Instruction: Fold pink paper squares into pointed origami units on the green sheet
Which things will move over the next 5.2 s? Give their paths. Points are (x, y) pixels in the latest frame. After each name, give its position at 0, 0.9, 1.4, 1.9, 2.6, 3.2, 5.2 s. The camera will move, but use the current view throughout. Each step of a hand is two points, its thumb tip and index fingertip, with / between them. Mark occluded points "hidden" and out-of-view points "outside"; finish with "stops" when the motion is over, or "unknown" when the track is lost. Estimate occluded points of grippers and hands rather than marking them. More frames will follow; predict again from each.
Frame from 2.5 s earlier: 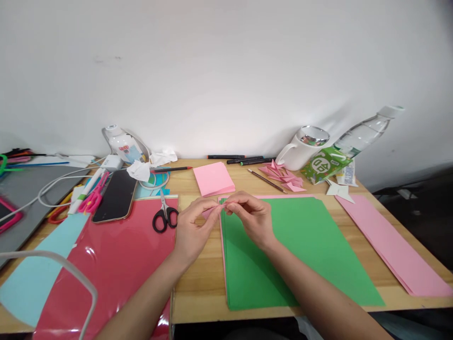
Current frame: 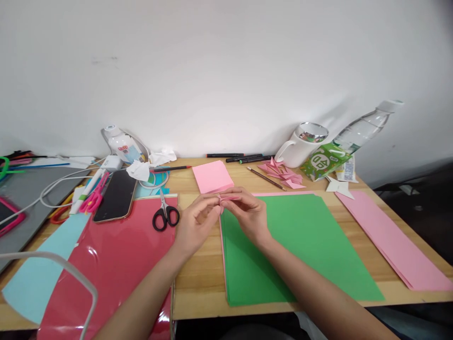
folded pink origami unit: (226, 198) (227, 202) (226, 204) (226, 204) (227, 201) (226, 205) (203, 202)
left hand: (220, 208)/(225, 206) (218, 210)/(225, 204) (218, 209)/(224, 207) (219, 208)/(217, 203) (221, 207)/(219, 207) (228, 210)/(224, 213) (210, 200)/(210, 193)
right hand: (222, 203)/(221, 200) (221, 206)/(221, 199) (221, 208)/(220, 202) (221, 207)/(222, 201) (223, 205)/(225, 202) (225, 209)/(226, 208) unknown

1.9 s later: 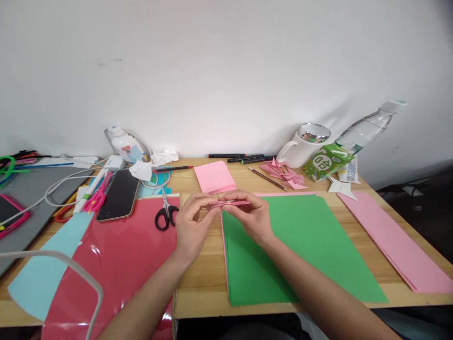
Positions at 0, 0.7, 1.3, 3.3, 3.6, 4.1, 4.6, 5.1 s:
folded pink origami unit: (228, 203) (229, 201) (229, 204) (205, 202) (205, 203) (210, 198) (210, 200) (218, 202)
left hand: (222, 207)/(219, 203) (224, 206)/(221, 207) (230, 209)/(226, 212) (212, 200)/(212, 193) (211, 199)/(212, 191) (217, 202)/(217, 192) (218, 204)/(216, 191) (222, 207)/(226, 196)

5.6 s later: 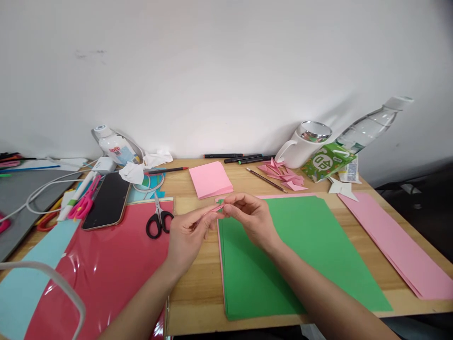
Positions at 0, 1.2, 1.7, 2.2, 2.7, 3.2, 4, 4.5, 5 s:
folded pink origami unit: (216, 209) (218, 210) (219, 206) (256, 181) (265, 175) (273, 172) stops
pink paper square: (210, 178) (210, 178) (210, 178) (210, 178) (210, 178) (210, 178) (208, 177) (203, 181) (207, 192)
left hand: (216, 213)/(223, 206) (216, 215)/(225, 206) (220, 212)/(224, 212) (220, 212)/(216, 198) (200, 196)/(210, 192) (187, 196)/(205, 198) (188, 202)/(185, 194) (189, 197)/(194, 197) (200, 200)/(202, 197)
right hand: (224, 209)/(225, 204) (224, 215)/(224, 200) (225, 203)/(225, 206) (248, 184)/(250, 185) (270, 180)/(268, 180) (145, 313)/(121, 291) (203, 200)/(199, 194) (203, 195)/(203, 197) (233, 203)/(228, 189)

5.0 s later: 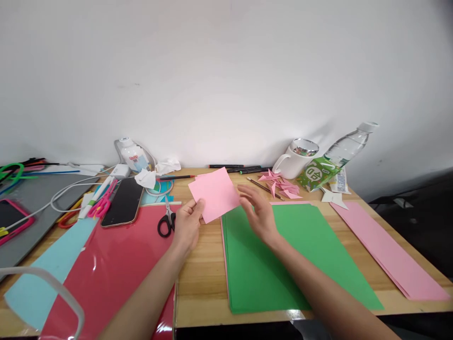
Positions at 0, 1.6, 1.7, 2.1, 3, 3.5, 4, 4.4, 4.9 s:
pink paper square: (214, 195) (184, 182) (187, 185) (209, 192) (223, 196) (202, 189) stops
black-handled scissors: (168, 219) hidden hidden (253, 197) (262, 195) (252, 204) (247, 215) stops
left hand: (209, 199)/(210, 199) (180, 197)/(179, 197) (184, 198)/(182, 198) (203, 201)/(203, 203) (222, 207)/(220, 203) (213, 202)/(213, 210) (210, 202)/(210, 218) stops
right hand: (236, 203)/(232, 192) (180, 211)/(174, 213) (189, 210)/(186, 212) (248, 204)/(243, 191) (246, 204)/(251, 193) (243, 213)/(239, 201) (245, 226)/(230, 215) stops

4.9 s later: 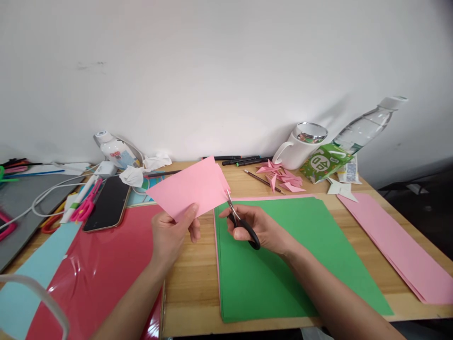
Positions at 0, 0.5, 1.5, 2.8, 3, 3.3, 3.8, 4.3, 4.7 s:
right hand: (231, 235)/(220, 220) (230, 233)/(222, 223) (230, 235)/(220, 221) (227, 232)/(224, 226) (227, 236)/(222, 221) (229, 234)/(221, 219) (229, 234)/(224, 221) (227, 233)/(226, 224) (225, 232)/(227, 226)

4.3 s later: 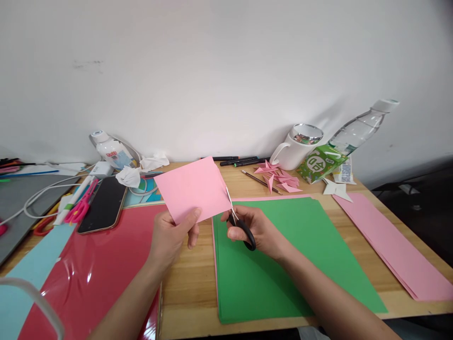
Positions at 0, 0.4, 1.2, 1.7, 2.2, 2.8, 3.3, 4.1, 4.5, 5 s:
pink paper square: (194, 191) (194, 190) (196, 192) (197, 193) (198, 195) stops
black-handled scissors: (236, 220) (236, 220) (237, 220) (237, 219) (237, 220) (237, 220) (238, 220) (238, 220) (255, 204) (256, 204)
left hand: (200, 211)/(195, 233) (200, 210)/(195, 232) (202, 212)/(195, 234) (202, 212)/(195, 234) (203, 213)/(195, 236) (203, 214)/(196, 237) (206, 214)/(196, 239) (205, 214)/(197, 240) (206, 213)/(198, 238) (210, 214)/(210, 235)
right hand: (225, 233)/(224, 225) (223, 232)/(225, 227) (227, 233)/(226, 225) (225, 229)/(225, 224) (227, 233)/(232, 228) (227, 232)/(229, 226) (226, 230)/(233, 226) (225, 227)/(230, 226) (239, 203)/(242, 201) (236, 207)/(241, 197)

